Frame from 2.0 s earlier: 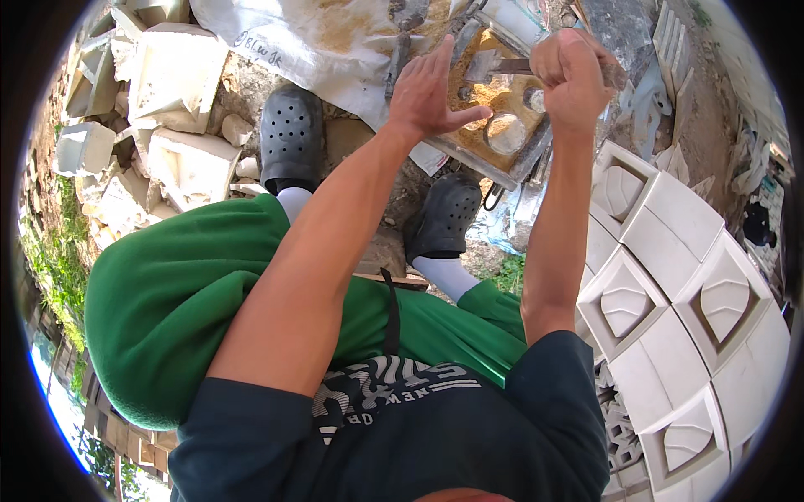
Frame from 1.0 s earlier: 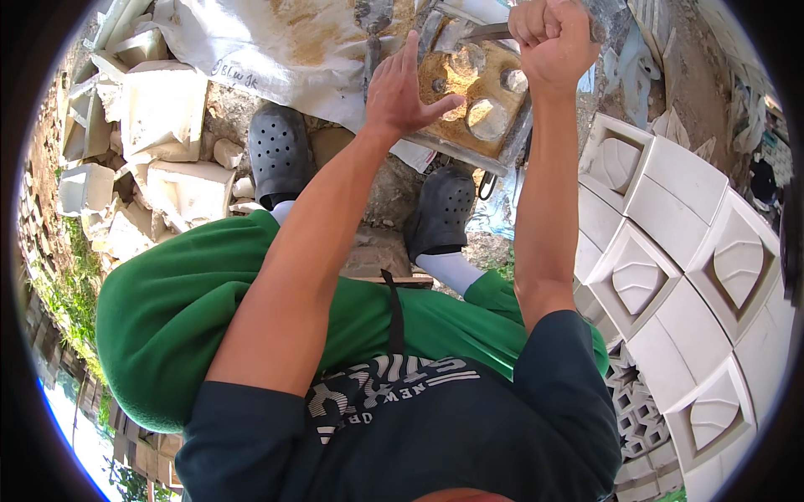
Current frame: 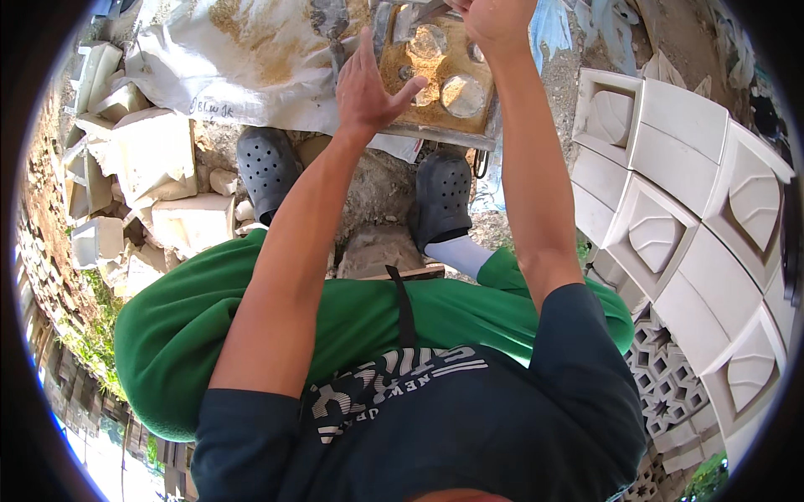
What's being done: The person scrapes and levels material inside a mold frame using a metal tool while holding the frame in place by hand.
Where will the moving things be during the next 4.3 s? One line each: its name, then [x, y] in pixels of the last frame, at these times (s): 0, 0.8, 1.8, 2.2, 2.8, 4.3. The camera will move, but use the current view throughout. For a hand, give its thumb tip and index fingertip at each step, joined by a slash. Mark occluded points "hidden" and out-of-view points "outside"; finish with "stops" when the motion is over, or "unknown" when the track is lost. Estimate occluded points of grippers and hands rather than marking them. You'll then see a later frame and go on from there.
flat-headed metal tamping tool: [442, 5] [460, 7] [461, 15] [443, 19] [455, 1] [425, 31]
right hand: outside outside outside outside outside outside/[475, 23]

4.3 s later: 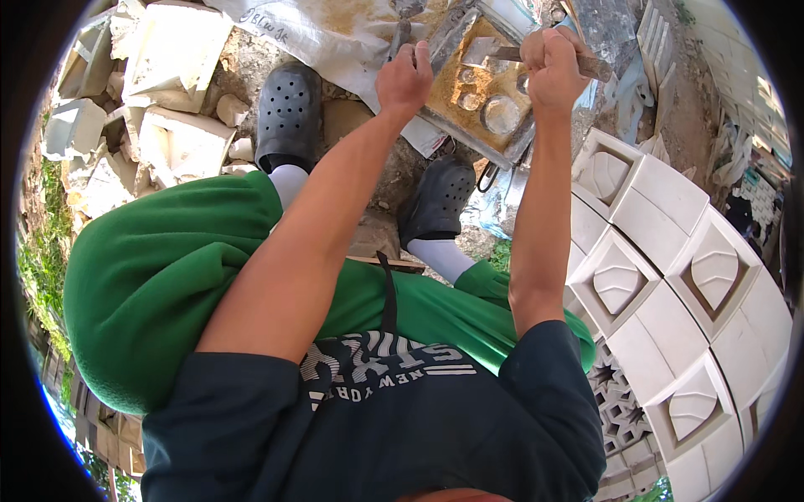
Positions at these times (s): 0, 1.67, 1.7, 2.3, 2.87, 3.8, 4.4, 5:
flat-headed metal tamping tool: [521, 54] [530, 72] [532, 70] [514, 70] [532, 53] [550, 98] [559, 113] [591, 111]
right hand: [559, 34]/[562, 66] [553, 49]/[555, 83] [567, 52]/[567, 87] [548, 52]/[525, 74] [593, 40]/[571, 60] [596, 94]/[582, 120] [596, 114]/[587, 140] [645, 108]/[626, 140]

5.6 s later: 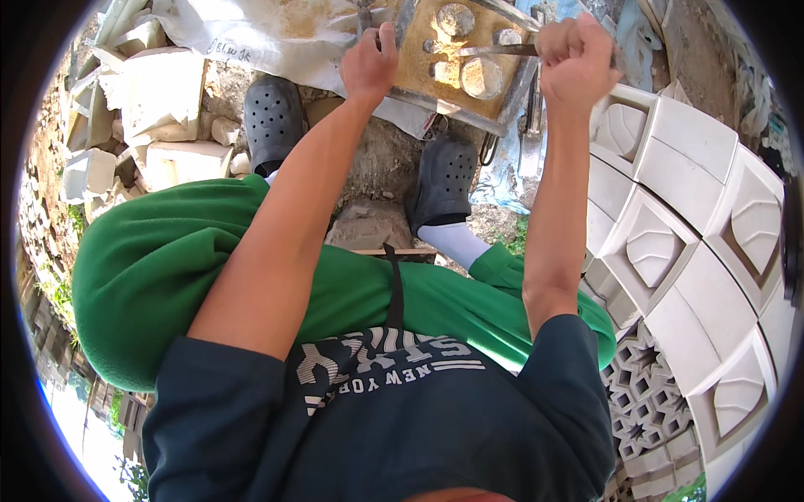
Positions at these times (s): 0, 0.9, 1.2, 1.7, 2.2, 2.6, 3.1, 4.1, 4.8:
flat-headed metal tamping tool: [530, 50] [471, 55] [470, 53] [459, 55] [461, 49] [447, 48] [445, 41] [453, 63] [460, 59]
right hand: [579, 30]/[577, 63] [511, 41]/[516, 83] [511, 37]/[520, 80] [513, 42]/[526, 84] [508, 17]/[522, 60] [515, 15]/[503, 58] [504, 5]/[499, 48] [484, 35]/[465, 69] [496, 36]/[490, 77]

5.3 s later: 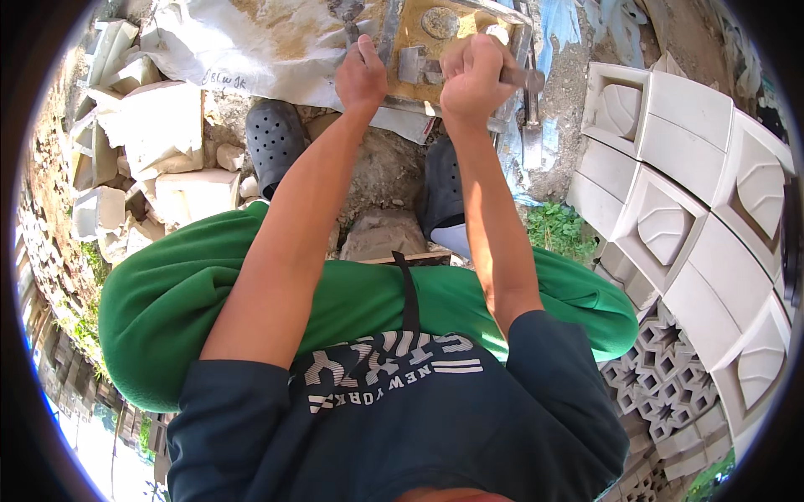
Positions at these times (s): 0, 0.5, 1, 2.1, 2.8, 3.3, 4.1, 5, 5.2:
flat-headed metal tamping tool: [450, 69] [470, 80] [457, 80] [443, 69] [441, 34] [459, 18] [433, 8] outside [538, 15]
left hand: [366, 37]/[373, 52] [360, 38]/[368, 50] [354, 38]/[365, 48] [362, 38]/[371, 52] [367, 38]/[371, 47] [391, 55]/[382, 26] [386, 56]/[374, 28] [439, 71]/[413, 30] [437, 48]/[405, 6]
right hand: [481, 34]/[466, 65] [508, 52]/[496, 85] [503, 61]/[487, 97] [470, 32]/[462, 69] outside/[473, 21] outside/[474, 1] outside outside outside/[615, 18]

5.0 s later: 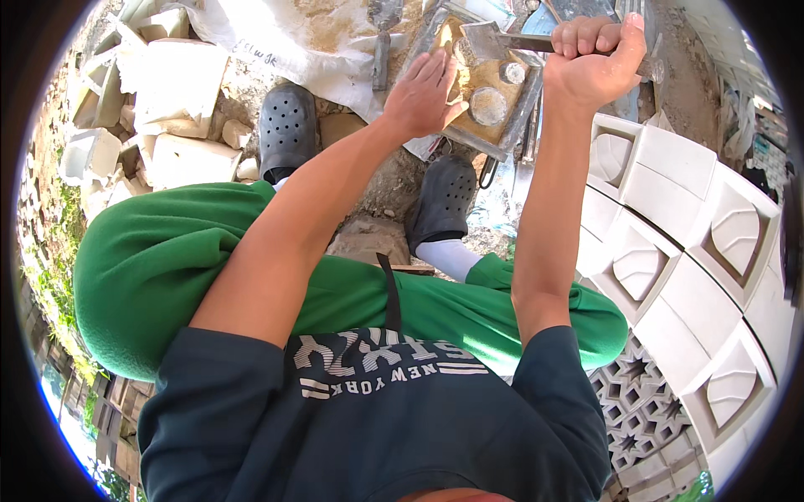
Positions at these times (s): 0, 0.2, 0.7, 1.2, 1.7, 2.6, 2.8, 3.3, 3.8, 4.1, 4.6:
flat-headed metal tamping tool: [545, 44] [569, 63] [542, 64] [496, 52] [498, 48] [505, 96] [529, 91] [535, 113] [516, 105] [523, 114] [512, 93]
left hand: [458, 96]/[445, 54] [463, 74]/[445, 30] [443, 87]/[407, 37] [447, 92]/[408, 45] [451, 93]/[408, 44] [451, 95]/[411, 42] [449, 88]/[409, 43] [442, 79]/[407, 46] [444, 86]/[404, 47] [454, 96]/[408, 47] [445, 90]/[406, 47]
right hand: [631, 22]/[608, 54] [653, 43]/[628, 76] [601, 29]/[594, 75] [512, 10]/[508, 47] [511, 4]/[504, 35] [557, 71]/[537, 93] [578, 66]/[560, 96] [585, 89]/[573, 129] [554, 85]/[548, 123] [554, 93]/[537, 122] [560, 57]/[544, 85]

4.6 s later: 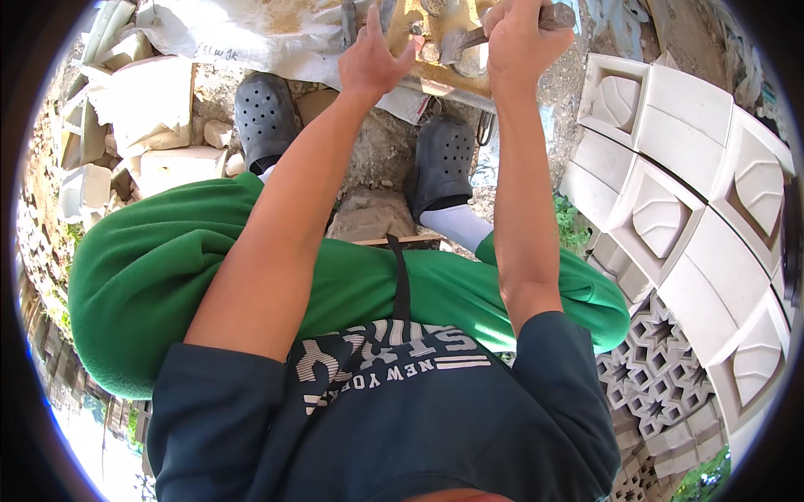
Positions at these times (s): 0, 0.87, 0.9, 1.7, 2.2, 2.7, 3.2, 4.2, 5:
flat-headed metal tamping tool: [487, 34] [525, 23] [519, 19] [544, 20] [560, 22] [537, 23] [530, 29] [532, 54] [521, 34]
right hand: outside/[523, 20] [584, 4]/[572, 18] [582, 1]/[572, 14] [603, 7]/[594, 30] outside/[594, 19] [591, 16]/[580, 36] [590, 16]/[576, 37] [579, 59]/[570, 81] [601, 34]/[583, 71]

